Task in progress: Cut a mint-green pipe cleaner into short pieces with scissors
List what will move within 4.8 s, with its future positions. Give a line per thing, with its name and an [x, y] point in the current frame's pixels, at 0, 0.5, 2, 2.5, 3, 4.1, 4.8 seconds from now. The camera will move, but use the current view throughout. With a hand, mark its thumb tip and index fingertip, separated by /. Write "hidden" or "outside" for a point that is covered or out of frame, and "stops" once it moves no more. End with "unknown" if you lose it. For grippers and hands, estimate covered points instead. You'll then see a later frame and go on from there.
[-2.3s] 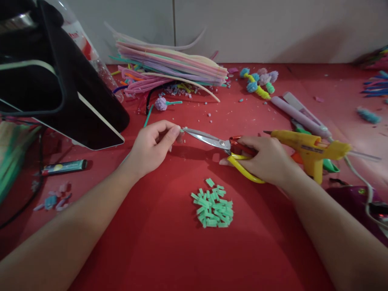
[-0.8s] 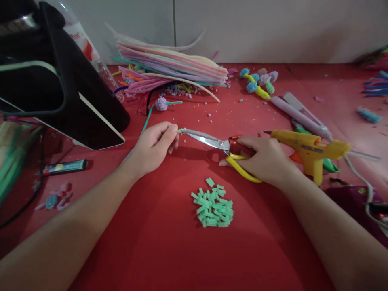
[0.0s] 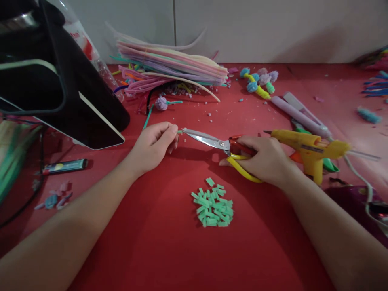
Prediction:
short mint-green pipe cleaner piece: hidden hidden hidden hidden [206, 154] [181, 126] [180, 128]
left hand: [176, 127]/[174, 145] [177, 127]/[175, 145] [201, 179]/[207, 183] [207, 178]/[205, 183] [202, 155]/[205, 154] [178, 123]/[176, 137] [178, 124]/[176, 135]

